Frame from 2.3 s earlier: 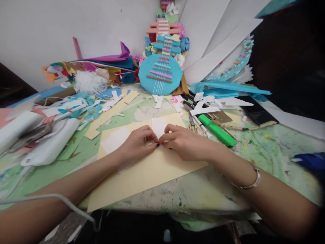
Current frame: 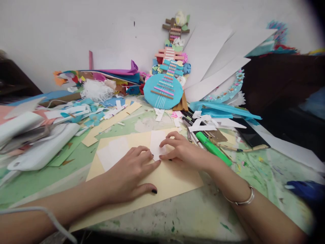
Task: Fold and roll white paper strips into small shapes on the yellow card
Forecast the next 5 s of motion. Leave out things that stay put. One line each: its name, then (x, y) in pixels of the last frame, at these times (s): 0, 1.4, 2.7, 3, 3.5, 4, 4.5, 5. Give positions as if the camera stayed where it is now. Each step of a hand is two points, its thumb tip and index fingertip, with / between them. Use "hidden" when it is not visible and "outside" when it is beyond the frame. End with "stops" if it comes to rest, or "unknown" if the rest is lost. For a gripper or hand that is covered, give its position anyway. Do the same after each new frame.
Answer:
small white paper rectangle: (158, 144) (158, 144) (158, 141) (161, 151) (160, 150) (160, 155) (155, 157) (149, 162)
left hand: (156, 188)/(162, 164) (154, 185)/(160, 165) (145, 159)/(147, 159) (143, 155)/(144, 153) (145, 140)/(145, 143) (146, 150)/(145, 148) (142, 143)/(146, 139) (140, 156)/(143, 149)
right hand: (172, 157)/(162, 162) (178, 140)/(166, 136) (171, 145)/(172, 150) (169, 147)/(174, 155) (171, 150)/(170, 154) (173, 153)/(167, 155) (172, 153)/(165, 154) (173, 157)/(161, 159)

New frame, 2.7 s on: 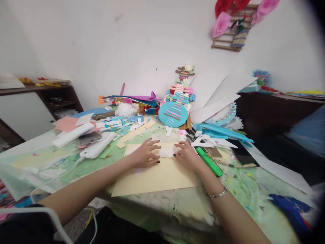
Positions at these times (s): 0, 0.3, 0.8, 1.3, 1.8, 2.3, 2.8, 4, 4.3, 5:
small white paper rectangle: (167, 150) (169, 158) (168, 157) (168, 160) (164, 162) (160, 164) (160, 164) (166, 154) stops
left hand: (158, 161)/(158, 162) (156, 158)/(158, 156) (158, 148)/(158, 151) (158, 155)/(158, 153) (155, 150)/(159, 147) (154, 158)/(157, 153) (153, 171)/(158, 172) (164, 163)/(167, 157) (163, 161)/(166, 164) (162, 162)/(165, 164)
right hand: (176, 154)/(177, 158) (175, 154)/(178, 161) (176, 157)/(175, 160) (177, 160)/(173, 161) (177, 159)/(172, 159) (177, 162)/(169, 162) (177, 163)/(169, 163) (174, 159)/(168, 160) (173, 161)/(168, 163) (173, 163)/(170, 165)

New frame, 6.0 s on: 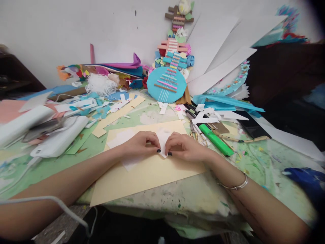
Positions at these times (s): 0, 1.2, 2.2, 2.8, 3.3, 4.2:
left hand: (159, 150)/(161, 152) (158, 150)/(159, 151) (158, 159)/(159, 161) (157, 163)/(162, 158) (156, 163)/(163, 158) (156, 164)/(163, 161)
right hand: (170, 153)/(165, 156) (172, 160)/(165, 166) (177, 155)/(166, 158) (171, 155)/(167, 159) (169, 151)/(167, 153) (170, 151)/(168, 152)

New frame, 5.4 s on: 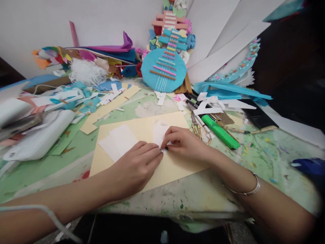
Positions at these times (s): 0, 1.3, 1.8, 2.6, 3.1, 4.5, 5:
small white paper rectangle: (160, 134) (160, 135) (160, 135) (159, 135) (163, 134) (161, 126) (157, 124)
left hand: (155, 163)/(164, 159) (163, 174)/(168, 157) (165, 213)/(168, 158) (165, 223)/(169, 157) (164, 172)/(165, 155) (149, 128)/(148, 131) (146, 123)/(146, 123)
right hand: (170, 146)/(162, 150) (170, 145)/(162, 148) (171, 145)/(163, 146) (172, 144)/(167, 145) (174, 127)/(167, 124) (181, 127)/(175, 122) (180, 124)/(180, 120)

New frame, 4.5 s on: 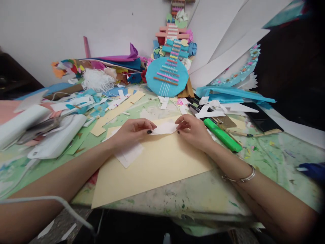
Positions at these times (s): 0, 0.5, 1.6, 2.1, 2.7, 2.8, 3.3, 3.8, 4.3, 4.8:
left hand: (153, 131)/(152, 134) (150, 126)/(150, 126) (152, 131)/(145, 123) (152, 131)/(151, 132) (151, 132)/(151, 133) (151, 132)/(151, 132) (151, 135)/(154, 136) stops
right hand: (183, 130)/(177, 125) (183, 127)/(182, 123) (178, 129)/(168, 127) (180, 131)/(171, 122) (180, 130)/(176, 132) (180, 131)/(175, 133) (179, 133)/(175, 134) (179, 134)/(177, 134) stops

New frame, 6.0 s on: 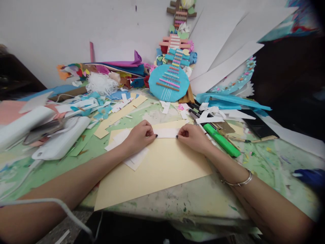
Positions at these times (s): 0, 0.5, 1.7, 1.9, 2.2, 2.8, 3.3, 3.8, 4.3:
left hand: (155, 135)/(151, 138) (160, 137)/(165, 139) (159, 150)/(161, 140) (163, 152)/(164, 139) (167, 153)/(164, 140) (168, 153)/(165, 140) (166, 153)/(158, 145) (165, 152)/(157, 142) (166, 153)/(155, 146)
right hand: (182, 137)/(180, 138) (183, 137)/(178, 135) (180, 149)/(171, 138) (181, 149)/(172, 139) (181, 149)/(175, 138) (179, 149)/(172, 138) (181, 148)/(178, 140) (183, 148)/(180, 141) (185, 148)/(181, 141)

